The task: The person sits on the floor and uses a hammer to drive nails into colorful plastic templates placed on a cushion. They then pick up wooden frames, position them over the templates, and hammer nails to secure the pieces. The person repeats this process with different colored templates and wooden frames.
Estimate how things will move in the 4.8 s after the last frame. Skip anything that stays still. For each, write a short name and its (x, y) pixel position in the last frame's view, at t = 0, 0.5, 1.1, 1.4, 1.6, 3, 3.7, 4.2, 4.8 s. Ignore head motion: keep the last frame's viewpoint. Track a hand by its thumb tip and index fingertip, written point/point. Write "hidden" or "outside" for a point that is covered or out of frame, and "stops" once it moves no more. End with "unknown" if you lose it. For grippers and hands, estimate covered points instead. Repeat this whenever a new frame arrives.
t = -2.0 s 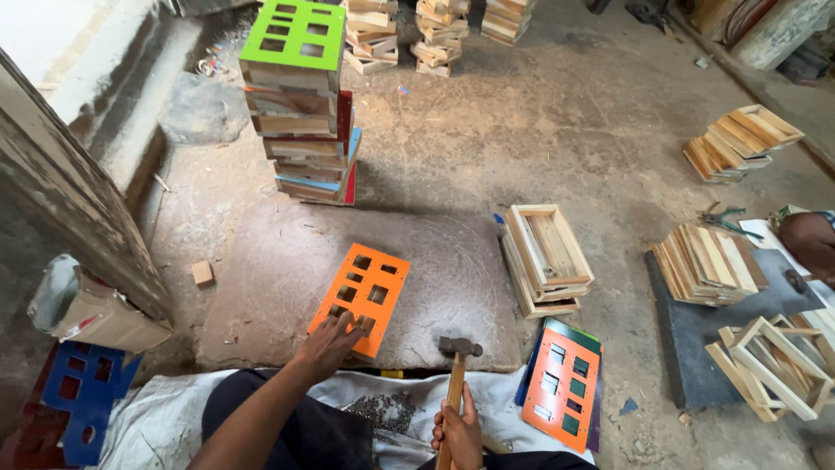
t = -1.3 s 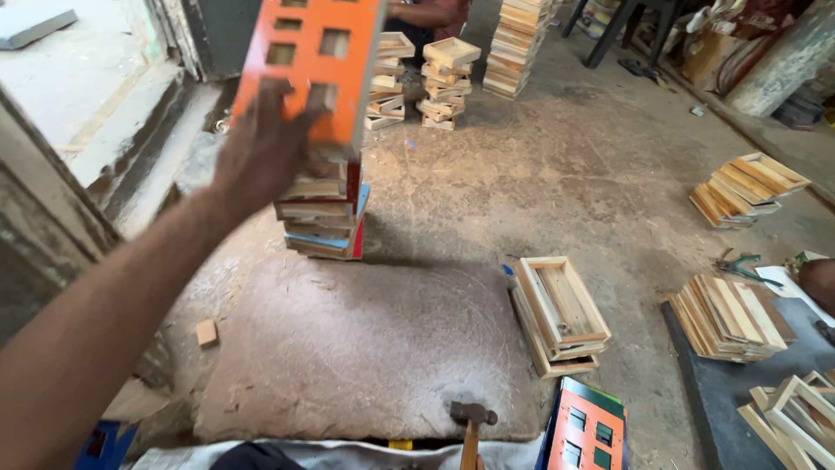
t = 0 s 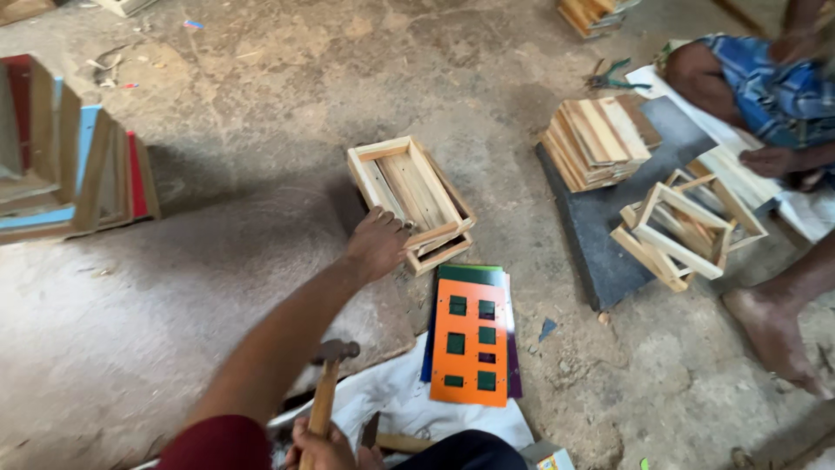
hammer with wooden handle: (325, 392) (312, 405) (313, 418) (279, 424) (256, 355) (87, 423) (303, 415) (311, 436) (311, 436)
open wooden box frame: (404, 192) (168, 368) (157, 364) (137, 363) (139, 357) (232, 313) (233, 339) (186, 366) (173, 389)
left hand: (407, 256)/(403, 233) (256, 386)/(243, 371) (137, 368)/(118, 342) (104, 375)/(102, 344) (105, 374)/(106, 348) (177, 358)/(152, 348) (175, 376)/(179, 350) (196, 440)/(188, 413) (132, 468)/(130, 446)
right hand: (301, 420)/(299, 416) (292, 416)/(294, 420) (303, 428)/(301, 423) (262, 441)/(275, 437) (235, 413)/(253, 399) outside/(73, 461) (268, 446)/(287, 435) (338, 407)/(351, 392) (430, 377)/(444, 372)

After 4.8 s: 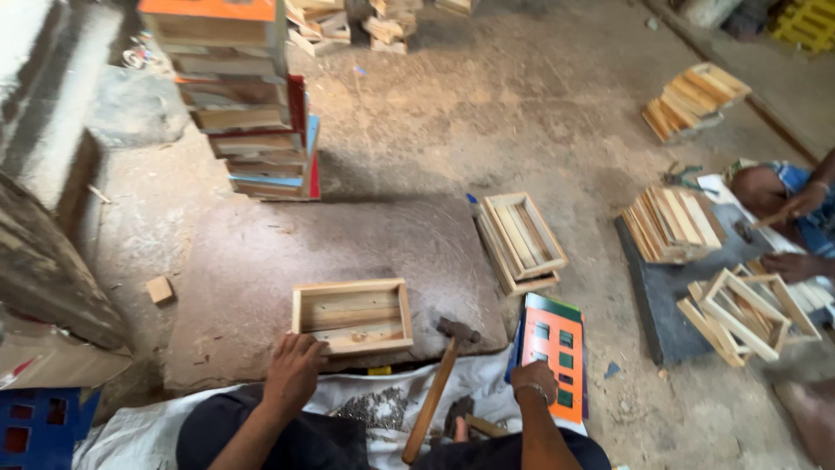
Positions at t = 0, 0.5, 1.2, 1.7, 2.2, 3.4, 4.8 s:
open wooden box frame: (351, 317) (357, 325) (368, 321) (364, 301) (367, 306) hidden hidden
orange plastic template: (553, 362) (549, 381) (516, 322) (369, 311) stops
left hand: (321, 363)/(323, 347) (328, 359)/(329, 343) (321, 342)/(305, 328) (308, 326)/(310, 315) (316, 315)/(314, 302) (311, 286)/(312, 273) (314, 323)/(301, 310)
right hand: (524, 372)/(533, 373) (509, 376)/(526, 385) (489, 354)/(504, 362) (390, 346)/(389, 328) (404, 346)/(413, 323) (407, 342)/(408, 323) (431, 325)/(450, 315)

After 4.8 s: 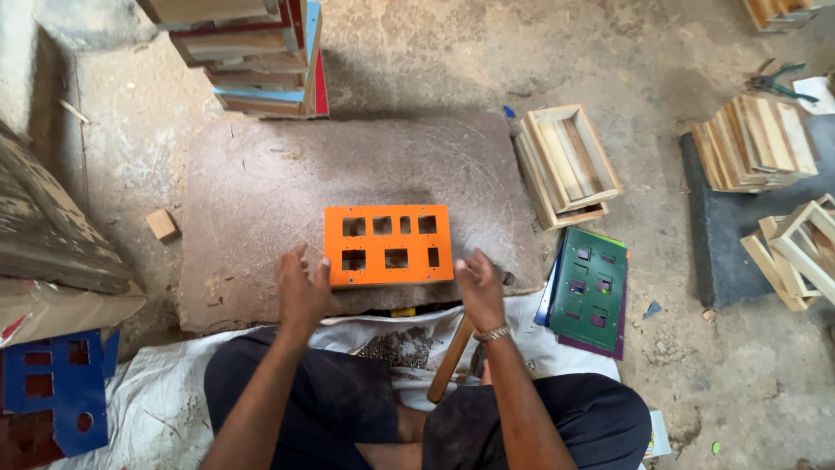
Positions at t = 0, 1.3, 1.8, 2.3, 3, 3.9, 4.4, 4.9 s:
hammer with wooden handle: (461, 337) (461, 337) (461, 337) (461, 337) (462, 325) (463, 322) stops
left hand: (327, 261)/(313, 247) (391, 353)/(392, 348) (363, 340)/(366, 338) (381, 361)/(382, 353) (391, 357)/(393, 352) (395, 356)/(393, 352) (405, 237)/(404, 232) (417, 209)/(418, 204)
right hand: (458, 262)/(478, 250) (387, 296)/(390, 267) (386, 290)/(391, 270) (412, 325)/(426, 296) (440, 350)/(476, 329) (447, 340)/(468, 332) (446, 333)/(461, 322) (450, 329)/(453, 325)

